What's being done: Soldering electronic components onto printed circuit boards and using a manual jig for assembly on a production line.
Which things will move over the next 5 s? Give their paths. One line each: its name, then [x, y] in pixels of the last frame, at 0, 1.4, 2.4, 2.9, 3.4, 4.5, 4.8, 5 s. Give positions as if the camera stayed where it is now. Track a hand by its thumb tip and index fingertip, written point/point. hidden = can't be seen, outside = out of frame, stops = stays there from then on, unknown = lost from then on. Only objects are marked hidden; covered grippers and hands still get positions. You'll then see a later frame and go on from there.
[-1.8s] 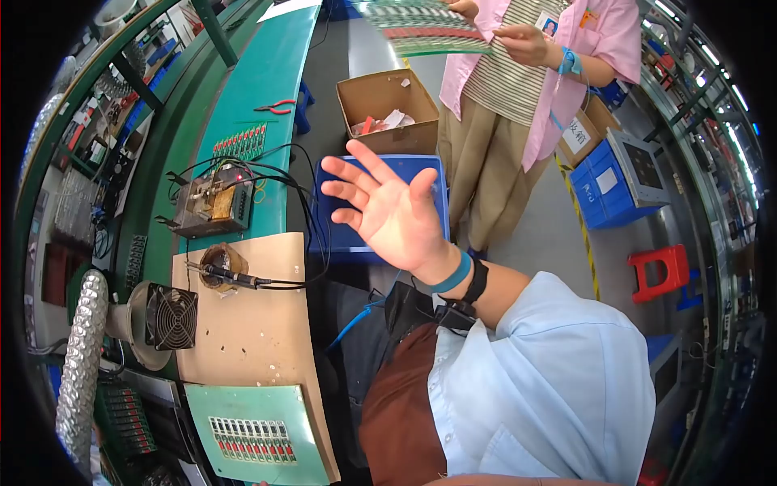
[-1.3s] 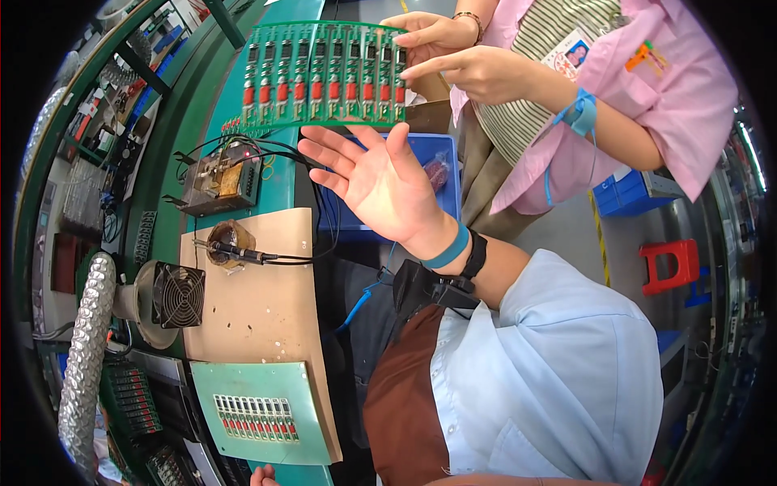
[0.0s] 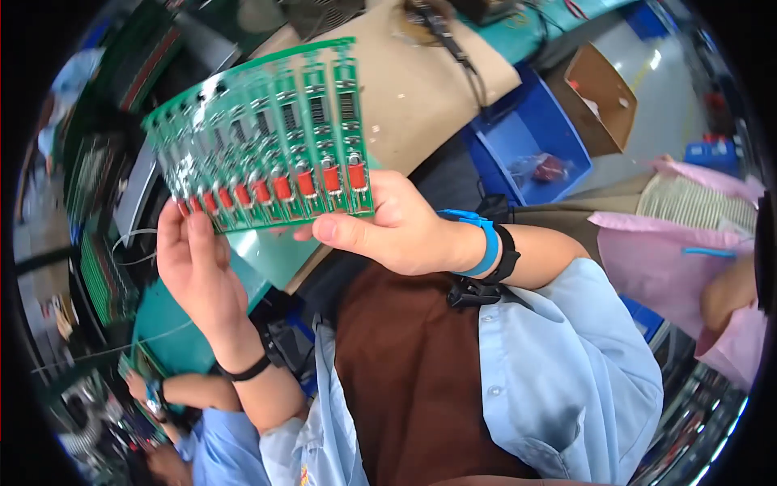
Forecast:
black soldering iron: [447, 39] [447, 39] [447, 39] [504, 50] [419, 163] [369, 199] stops
green circuit board panel: [265, 143] [256, 170] stops
thin silver solder wire: [128, 237] hidden [206, 312] [168, 293] [192, 245] [206, 244] stops
left hand: [188, 213]/[182, 188] [166, 209]/[170, 187] [248, 273]/[237, 266] [201, 261]/[193, 251] [209, 235]/[204, 221] [217, 237]/[212, 223] stops
right hand: [325, 216]/[280, 187] [328, 159]/[313, 137] [473, 52]/[408, 45] [518, 68]/[514, 49] [456, 199]/[460, 145] [404, 246]/[377, 200] stops

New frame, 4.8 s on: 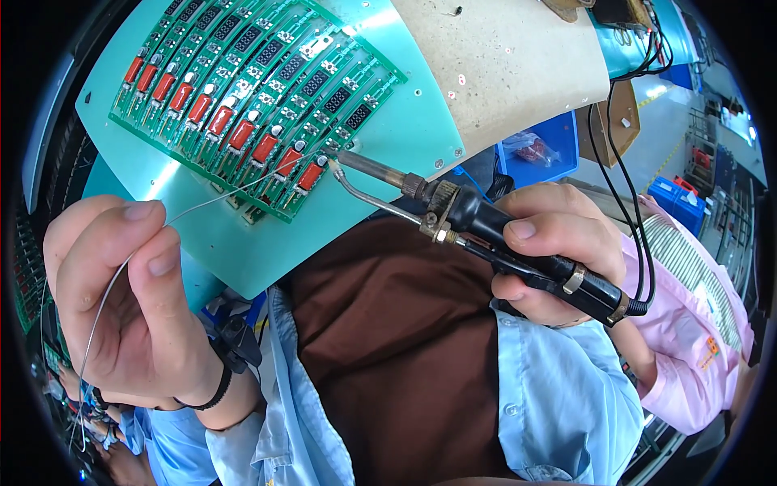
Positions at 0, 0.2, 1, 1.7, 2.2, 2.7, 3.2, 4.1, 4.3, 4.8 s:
black soldering iron: [483, 221] [484, 223] [641, 98] [619, 78] [597, 37] [602, 23] [606, 11] [600, 14] stops
green circuit board panel: [253, 95] [253, 95] [253, 95] [243, 58] [699, 188] [659, 82] [752, 199] hidden hidden hidden
green jig with orange hinged lid: [262, 128] [262, 128] [262, 128] [262, 128] [262, 128] [262, 128] [262, 128] [277, 117] [270, 111] [260, 114]
green circuit board panel: hidden hidden hidden hidden outside outside outside [267, 110] [263, 104] [259, 110]
thin silver solder wire: [131, 256] [133, 256] [72, 281] [83, 402] hidden hidden hidden [74, 234] [75, 232] [73, 217]
left hand: [152, 234]/[140, 208] [150, 230]/[142, 199] [33, 273]/[32, 226] [89, 140]/[90, 105] [572, 138]/outside [704, 82]/outside [143, 220]/[114, 133] [153, 228]/[137, 195] [167, 226]/[153, 198] [183, 233]/[161, 189]
right hand: [484, 282]/[501, 228] [484, 285]/[499, 231] [670, 188]/[668, 122] [614, 101]/[621, 64] [606, 78]/[596, 37] [651, 65]/[619, 16] [641, 67]/[603, 14] [586, 61]/[552, 6] [498, 57]/outside [444, 89]/[413, 19]

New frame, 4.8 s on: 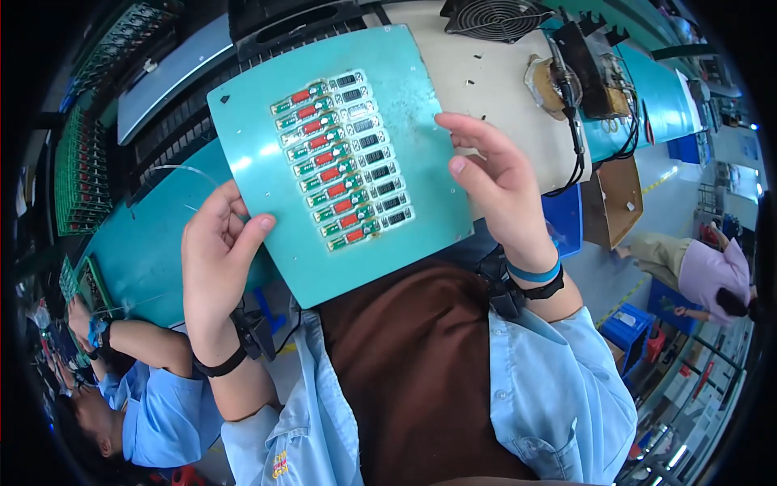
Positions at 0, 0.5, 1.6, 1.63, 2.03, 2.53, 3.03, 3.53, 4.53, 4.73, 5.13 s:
green jig with orange hinged lid: [338, 160] [351, 114] [342, 116] [342, 113] [339, 115] [333, 119] [336, 124] [341, 139] [321, 119] [328, 120] [331, 118]
green circuit board panel: [340, 158] [379, 131] hidden hidden hidden hidden hidden [326, 129] stops
thin silver solder wire: [185, 170] [148, 383] [272, 222] [270, 220] [247, 193] [250, 193] [212, 202] [177, 142] [137, 36] [139, 39] [161, 107]
left hand: [268, 219]/[259, 185] [301, 255]/[261, 204] [353, 215]/[369, 180] [348, 218]/[357, 185] [307, 223]/[291, 208] [312, 219]/[290, 212] [298, 230]/[266, 193] [249, 205]/[188, 155] [191, 32]/[195, 13] [189, 42]/[195, 23] [237, 125]/[232, 93]
right hand: [452, 167]/[440, 122] [470, 168]/[470, 88] [422, 118]/[421, 77] [424, 120]/[424, 78] [403, 155]/[411, 130] [400, 177]/[410, 163] [429, 177]/[428, 144] [475, 150]/[467, 90] [366, 166]/[338, 103] [364, 170]/[333, 104] [363, 181]/[336, 111]

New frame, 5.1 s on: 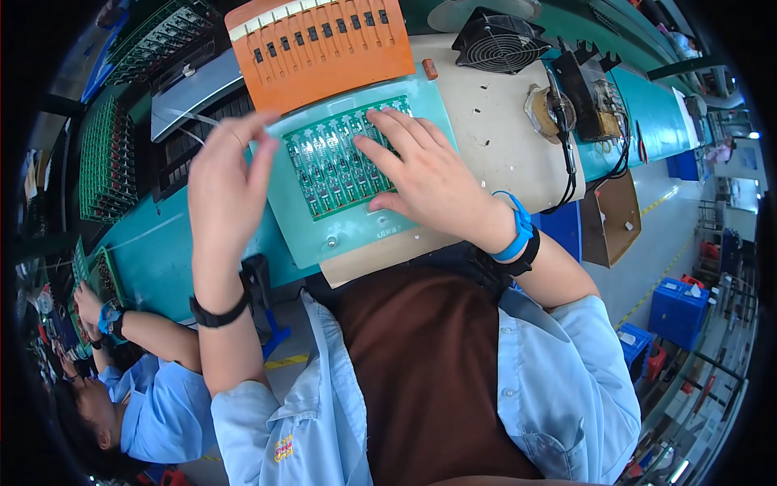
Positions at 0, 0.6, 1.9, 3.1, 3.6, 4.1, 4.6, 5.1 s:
green circuit board panel: [350, 158] [350, 158] [357, 154] [360, 158] [377, 185] outside outside hidden
thin silver solder wire: [194, 119] [227, 183] [253, 184] [235, 170] [144, 159] [45, 146] hidden hidden
left hand: [266, 145]/[262, 114] [298, 215]/[285, 176] [316, 217]/[302, 180] [309, 212]/[298, 183] [255, 202]/[254, 177] outside outside outside
right hand: [378, 204]/[358, 139] [349, 222]/[314, 175] [418, 185]/[420, 143] [426, 159]/[412, 131] [437, 195]/[424, 163] [453, 204]/[444, 167] [460, 209]/[449, 179] [465, 200]/[454, 173]

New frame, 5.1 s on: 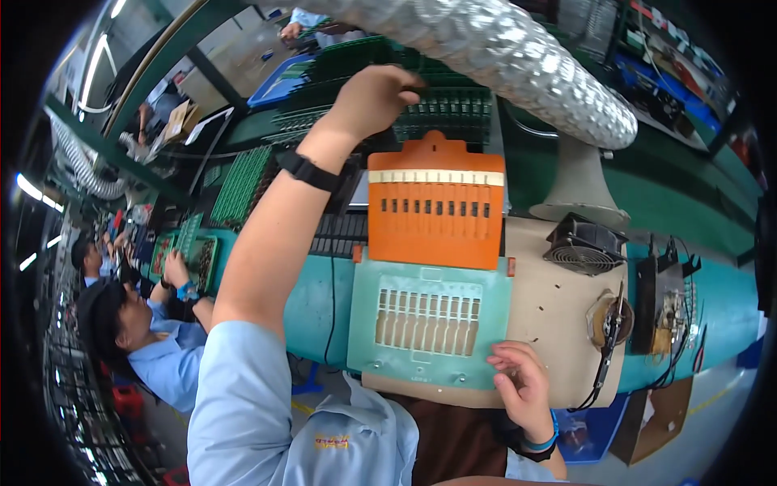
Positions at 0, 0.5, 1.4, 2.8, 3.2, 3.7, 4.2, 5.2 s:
green circuit board panel: hidden hidden [242, 183] [312, 284] [381, 309] [400, 304] [466, 314] [439, 321]
thin silver solder wire: hidden hidden [167, 177] [240, 345] [342, 382] [409, 371] [346, 300] [349, 305]
left hand: [414, 95]/[419, 87] [247, 132]/[249, 126] [219, 199]/[212, 203] [329, 336]/[328, 338] [387, 372]/[395, 374] [394, 374]/[404, 375] [354, 324]/[352, 312] [376, 331]/[377, 312]
right hand: [495, 377]/[495, 353] [502, 368]/[503, 346] [505, 366]/[504, 347] [460, 382]/[453, 372] [415, 385]/[410, 381] [440, 364]/[436, 367] [503, 361]/[497, 369] [484, 362]/[481, 368]

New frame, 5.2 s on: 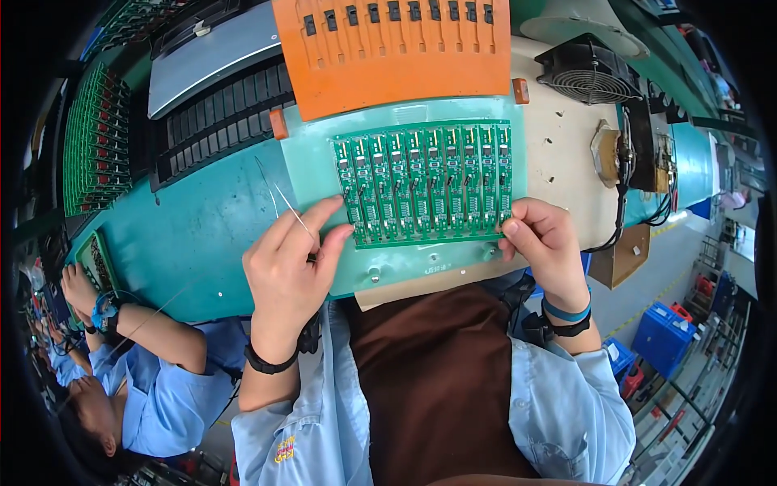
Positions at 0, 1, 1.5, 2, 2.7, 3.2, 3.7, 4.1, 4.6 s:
green circuit board panel: [424, 182] [415, 177] [405, 239] [414, 289] [425, 189] [422, 176] [417, 174] [411, 175] [410, 174]
thin silver solder wire: [291, 209] [261, 254] [199, 172] [184, 253] [233, 204] [279, 183] [288, 182] [273, 188] [274, 202]
left hand: [345, 228]/[337, 202] [337, 252]/[326, 227] [283, 217]/[303, 199] [402, 203]/[407, 212] [296, 212]/[293, 196] [336, 221]/[328, 187] [341, 222]/[338, 182] [339, 223]/[334, 182] [330, 218]/[327, 173]
right hand: [504, 221]/[500, 230] [498, 236]/[490, 243] [518, 234]/[507, 236] [506, 249]/[492, 265] [510, 233]/[495, 244] [500, 221]/[485, 235] [492, 221]/[483, 222] [484, 216]/[499, 215] [492, 191]/[500, 177]

